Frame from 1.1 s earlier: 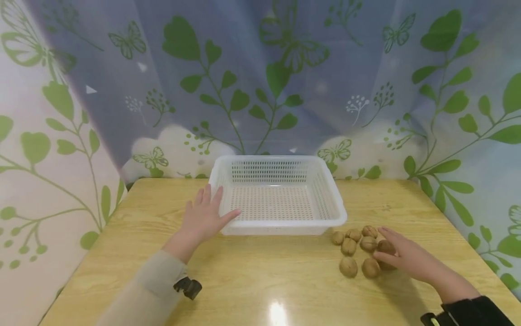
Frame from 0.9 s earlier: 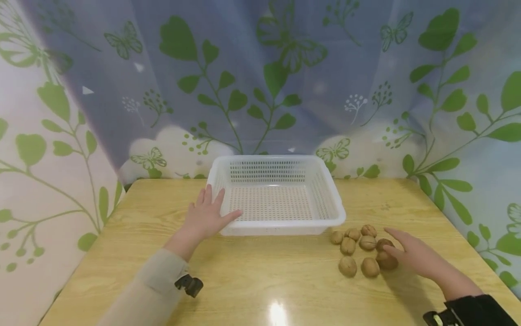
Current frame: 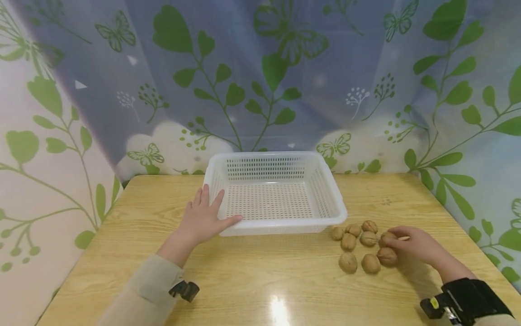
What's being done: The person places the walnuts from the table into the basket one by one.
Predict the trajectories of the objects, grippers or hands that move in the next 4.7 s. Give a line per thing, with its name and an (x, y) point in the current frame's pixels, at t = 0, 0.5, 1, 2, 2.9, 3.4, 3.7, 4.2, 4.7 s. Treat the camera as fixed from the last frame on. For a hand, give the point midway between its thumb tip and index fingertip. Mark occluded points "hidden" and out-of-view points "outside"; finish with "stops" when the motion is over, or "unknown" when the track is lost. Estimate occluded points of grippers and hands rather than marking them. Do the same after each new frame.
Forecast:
brown walnut: (388, 239) (384, 221) (368, 206) (294, 173) (251, 162) (237, 179) (234, 183) stops
right hand: (380, 231) (376, 215) (362, 200) (291, 169) (251, 161) (237, 178) (233, 184) (239, 178) (261, 163)

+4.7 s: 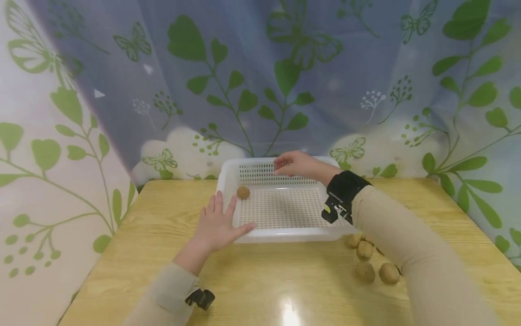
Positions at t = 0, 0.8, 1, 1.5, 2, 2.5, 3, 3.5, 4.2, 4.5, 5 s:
small light brown walnut: (387, 235) (387, 235) (387, 235) (386, 234) (387, 223) (380, 202) (341, 179) (295, 163) (261, 184) (258, 188) (257, 190)
right hand: (273, 168) (353, 199) (372, 210) (380, 227) (380, 218) (374, 197) (337, 176) (295, 162) (260, 183) (259, 187) (263, 177)

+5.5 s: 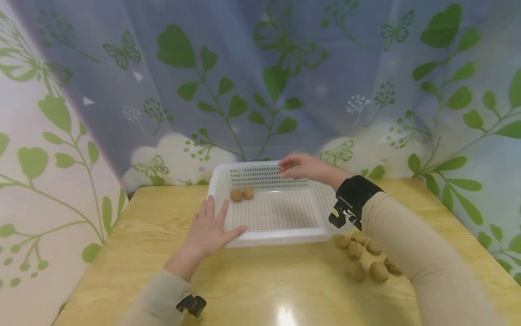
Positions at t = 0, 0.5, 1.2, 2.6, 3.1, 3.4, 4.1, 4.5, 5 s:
dark brown walnut: (392, 266) (392, 266) (392, 266) (338, 191) (293, 166) (278, 166) (261, 188) stops
right hand: (280, 170) (321, 190) (384, 238) (335, 187) (292, 165) (277, 165) (261, 186) stops

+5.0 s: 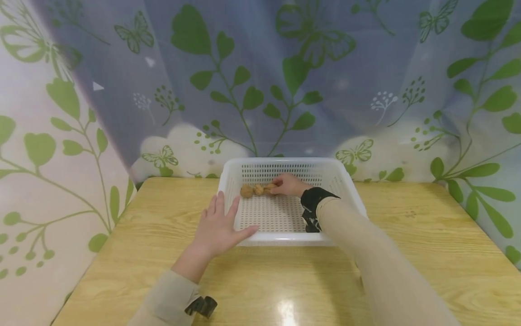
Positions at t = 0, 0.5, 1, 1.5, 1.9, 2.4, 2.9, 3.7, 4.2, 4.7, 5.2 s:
pale tan walnut: (393, 255) (393, 255) (393, 255) (393, 255) (393, 255) (393, 242) (376, 205) (331, 183) (319, 174) (299, 172) (294, 185)
right hand: (270, 187) (282, 168) (339, 178) (380, 231) (384, 243) (384, 232) (366, 200) (325, 180) (312, 171) (294, 169) (291, 183)

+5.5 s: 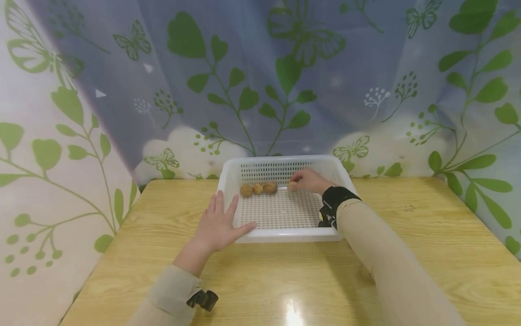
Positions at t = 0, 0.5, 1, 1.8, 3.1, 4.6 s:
light brown walnut: (373, 238) (373, 238) (373, 238) (373, 238) (373, 238) (341, 175)
right hand: (289, 185) (288, 184) (305, 168) (372, 215) (369, 232) (339, 172)

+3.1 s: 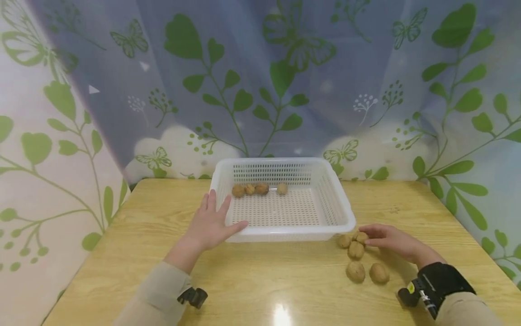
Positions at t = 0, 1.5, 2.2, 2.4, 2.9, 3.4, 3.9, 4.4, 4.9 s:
light brown walnut: (361, 237) (331, 175) (290, 170) (289, 179) (296, 189) stops
right hand: (357, 232) (329, 174) (290, 169) (290, 179) (295, 191) (292, 176) (328, 169) (355, 226) (349, 243)

